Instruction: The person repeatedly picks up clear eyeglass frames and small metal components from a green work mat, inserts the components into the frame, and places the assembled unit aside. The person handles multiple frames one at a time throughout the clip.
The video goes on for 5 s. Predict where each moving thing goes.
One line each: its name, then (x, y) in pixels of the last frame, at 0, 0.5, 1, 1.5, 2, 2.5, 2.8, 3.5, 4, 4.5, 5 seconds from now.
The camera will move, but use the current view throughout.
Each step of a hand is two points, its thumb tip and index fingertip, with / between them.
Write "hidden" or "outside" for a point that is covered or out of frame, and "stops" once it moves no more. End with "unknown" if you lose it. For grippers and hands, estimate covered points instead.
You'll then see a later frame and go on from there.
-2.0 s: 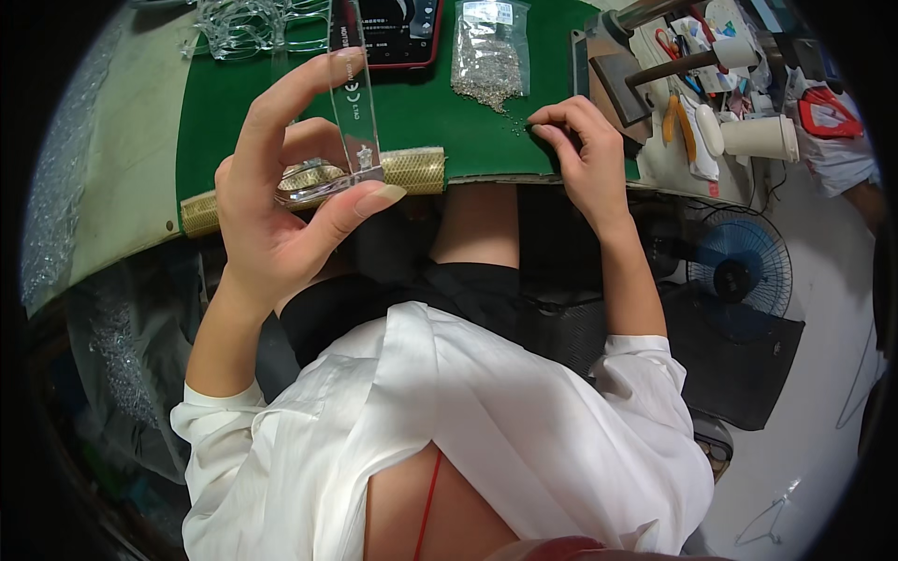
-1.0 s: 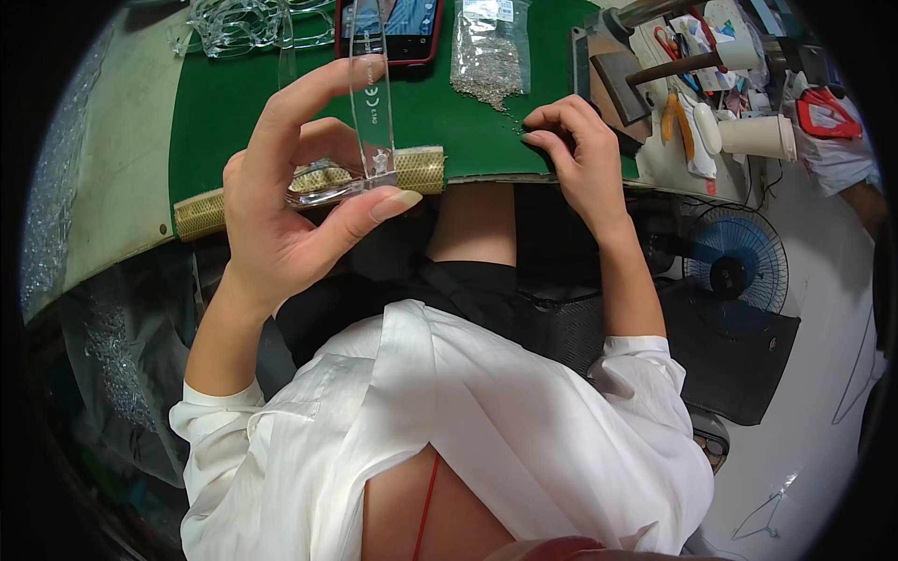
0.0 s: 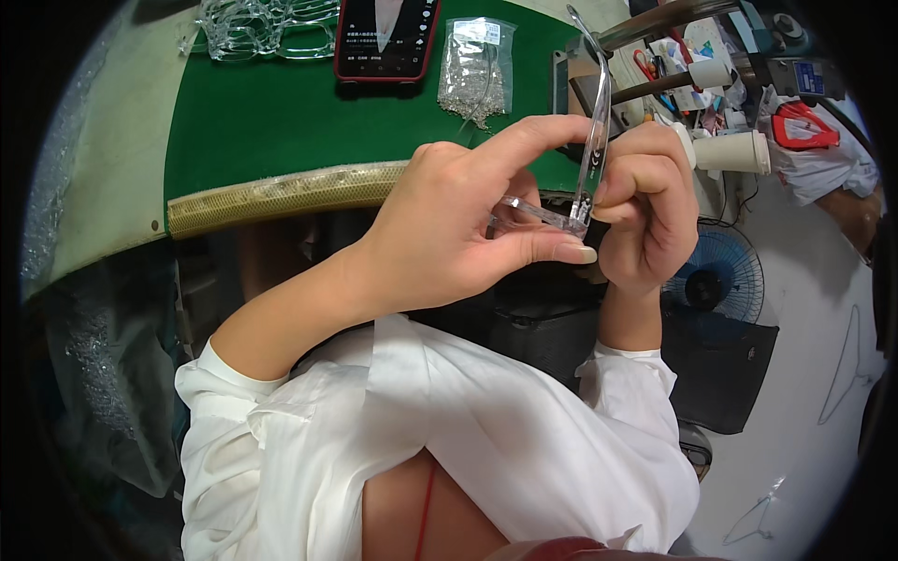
clear eyeglass frame: (558, 210) (558, 209) (557, 208) (559, 206) (562, 201) (569, 192) (579, 193) (682, 94) (688, 83) (661, 86) (162, 221)
left hand: (548, 250)/(572, 136) (547, 246)/(573, 141) (546, 249)/(570, 142) (548, 243)/(572, 137) (553, 240)/(572, 135) (566, 230)/(577, 122) (579, 231)/(594, 120) (657, 121)/(660, 116) (669, 95)/(671, 92) (650, 107)/(669, 83) (97, 144)/(110, 95)
right hand: (591, 203)/(603, 183) (578, 200)/(594, 180) (580, 198)/(592, 174) (585, 187)/(595, 172) (594, 210)/(593, 169) (599, 188)/(605, 165) (615, 199)/(626, 157) (719, 113)/(703, 91) unknown

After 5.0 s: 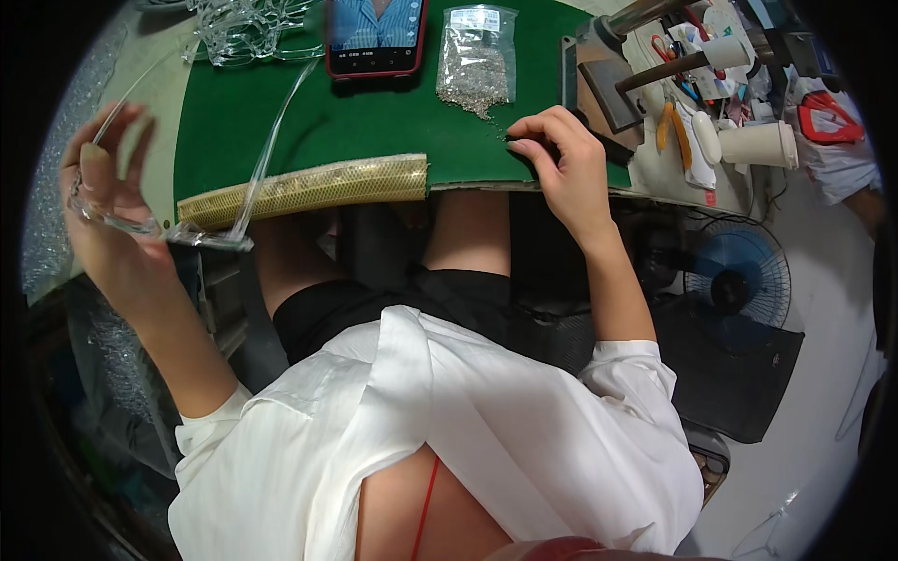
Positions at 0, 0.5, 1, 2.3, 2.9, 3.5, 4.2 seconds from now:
clear eyeglass frame: (166, 224) (216, 199) (243, 202) (539, 210) (536, 206) (550, 182) (677, 96)
left hand: (100, 162)/(111, 115) (188, 217)/(241, 80) (213, 222)/(258, 80) (574, 252)/(556, 126) (576, 241)/(563, 125) (586, 217)/(566, 86) (648, 121)/(631, 105)
right hand: (521, 142)/(522, 133) (520, 139)/(520, 137) (507, 138)/(518, 137) (558, 204)/(575, 163) (551, 194)/(575, 163) (582, 175)/(598, 142) (724, 105)/(699, 79)

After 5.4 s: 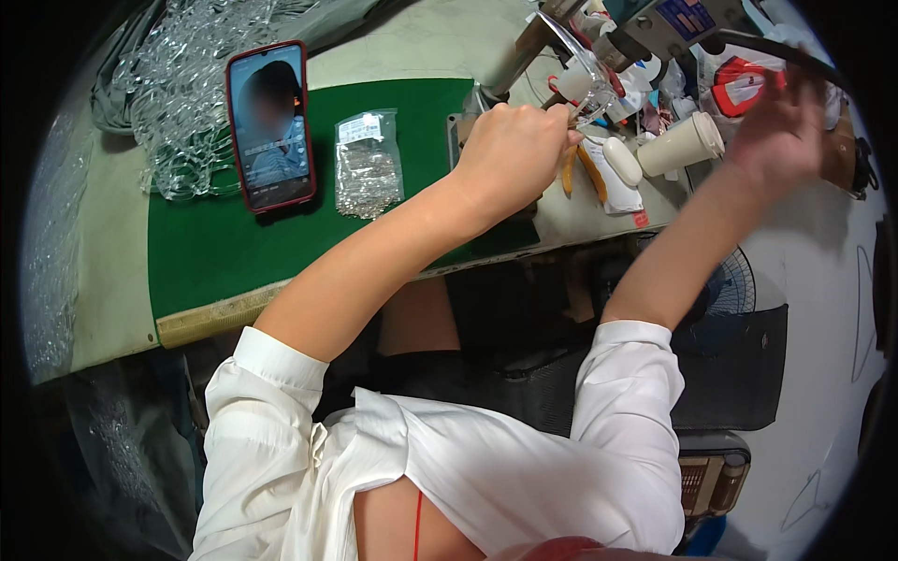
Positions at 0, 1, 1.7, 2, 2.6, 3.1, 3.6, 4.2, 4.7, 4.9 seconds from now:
clear eyeglass frame: (586, 101) (108, 279) stops
clear eyeglass frame: hidden (211, 164) (132, 202) (122, 273) (229, 315) (241, 315) (244, 316) (243, 322) (248, 334) (338, 317)
press lever with red knob: (779, 49) (792, 68) stops
left hand: (572, 139)/(548, 135) (198, 180)/(195, 152) (136, 112)/(137, 131) (45, 264)/(82, 221) (264, 334)/(229, 244) (278, 332)/(239, 240) (280, 333)/(234, 239) (281, 343)/(232, 240) (289, 367)/(237, 259) (358, 354)/(331, 241)
right hand: (815, 95)/(809, 63) (622, 81)/(618, 70) (415, 259)/(420, 225) (423, 247)/(413, 237) (415, 230)/(413, 224) (411, 230)/(417, 227) (412, 231)/(418, 228) (410, 243)/(416, 235) (404, 242)/(414, 238) (411, 212)/(419, 216)

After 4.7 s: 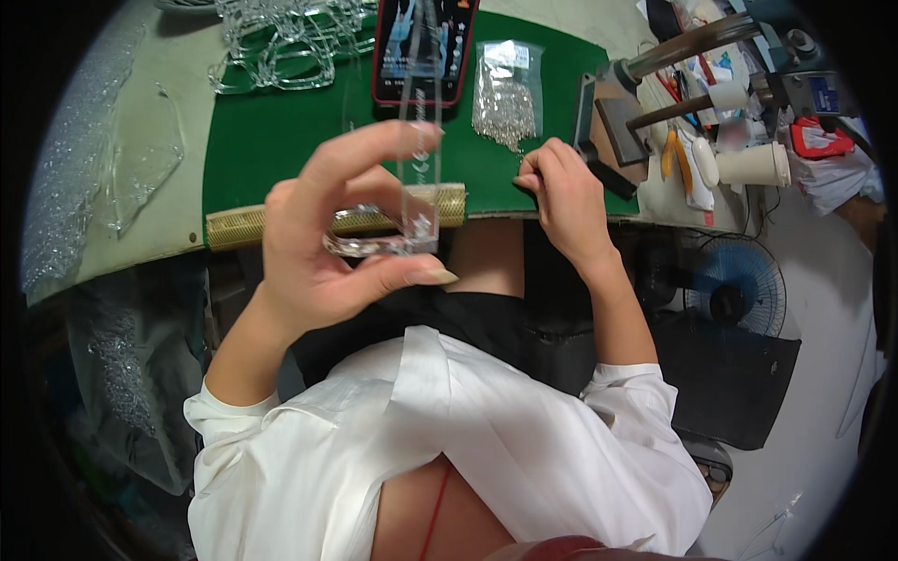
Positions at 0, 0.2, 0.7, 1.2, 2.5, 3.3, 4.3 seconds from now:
clear eyeglass frame: (386, 236) (504, 233) (581, 218) (579, 216) (612, 160) (710, 110) (270, 222)
left hand: (436, 284)/(409, 134) (527, 278)/(531, 147) (577, 255)/(595, 150) (573, 252)/(590, 150) (608, 181)/(628, 102) (695, 119)/(694, 116) (184, 134)/(145, 80)
right hand: (522, 176)/(535, 173) (561, 146)/(563, 153) (609, 228)/(612, 194) (602, 207)/(608, 189) (652, 180)/(628, 136) unknown

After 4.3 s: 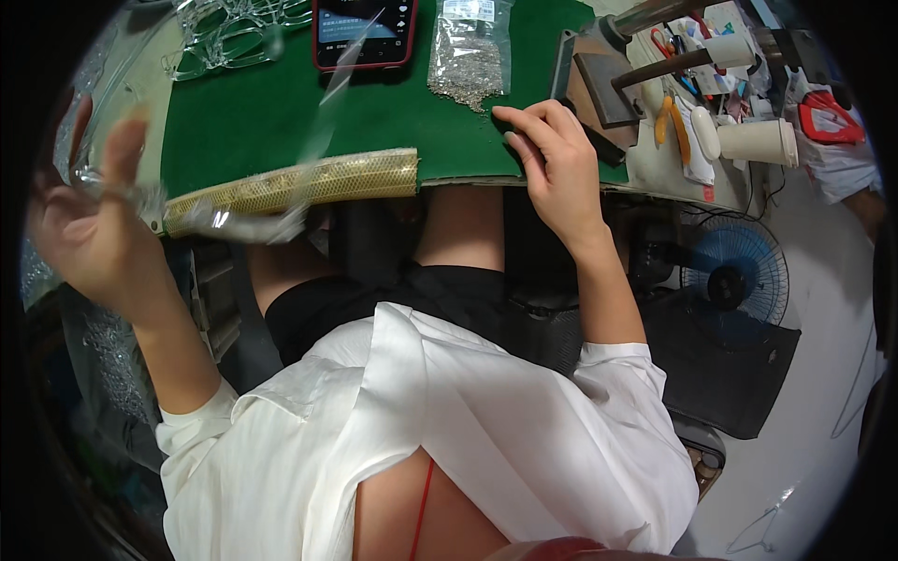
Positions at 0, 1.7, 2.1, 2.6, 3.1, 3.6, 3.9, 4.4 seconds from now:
clear eyeglass frame: (196, 210) (342, 226) (536, 209) (527, 204) (521, 198) (524, 191) (540, 181) (649, 111)
left hand: (116, 139)/(80, 101) (398, 305)/(383, 62) (573, 252)/(560, 109) (572, 244)/(554, 117) (567, 237)/(549, 121) (568, 230)/(552, 107) (575, 214)/(564, 94) (628, 137)/(624, 98)
right hand: (517, 139)/(504, 118) (527, 119)/(530, 122) (550, 193)/(582, 159) (551, 189)/(575, 157) (548, 196)/(570, 154) (545, 186)/(578, 154) (568, 153)/(590, 140) (675, 121)/(652, 97)

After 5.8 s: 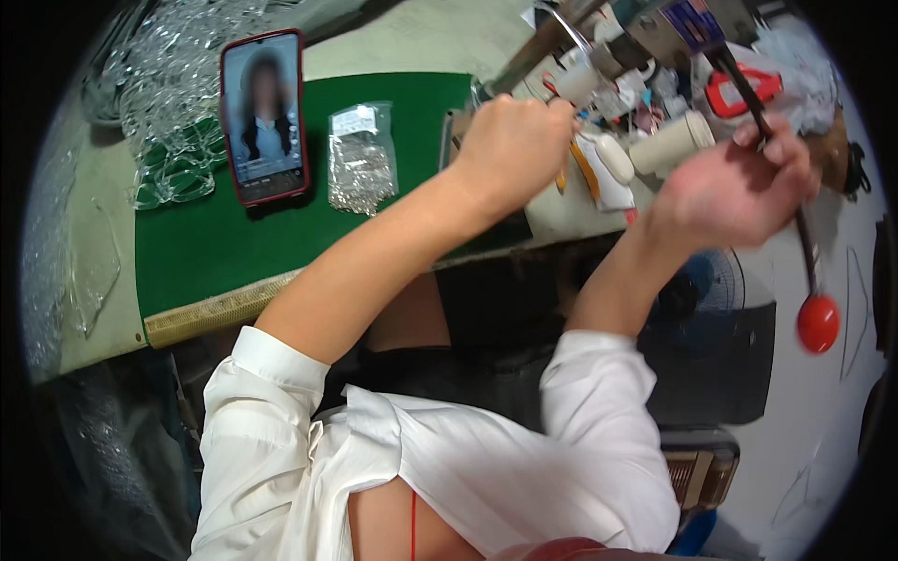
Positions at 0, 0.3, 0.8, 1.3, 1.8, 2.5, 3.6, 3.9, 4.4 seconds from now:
clear eyeglass frame: (572, 91) (545, 85) (93, 387) (93, 270) stops
clear eyeglass frame: hidden hidden hidden (179, 178) (115, 241) (176, 335) (278, 323) (379, 308) (405, 293)
press lever with red knob: (779, 161) (790, 58) hidden hidden hidden hidden hidden (729, 54) (729, 54)
left hand: (574, 127)/(547, 131) (527, 129)/(515, 128) (80, 394)/(92, 383) (166, 190)/(163, 175) (54, 172)/(90, 157) (205, 361)/(177, 238) (315, 349)/(282, 242) (395, 339)/(376, 235) (413, 319)/(404, 226)
right hand: (809, 176)/(789, 154) (763, 120)/(783, 102) (497, 187)/(507, 169) (418, 221)/(407, 213) (393, 231)/(393, 220) (386, 229)/(394, 222) (388, 230)/(394, 224) (419, 234)/(424, 233) (399, 289)/(415, 262)

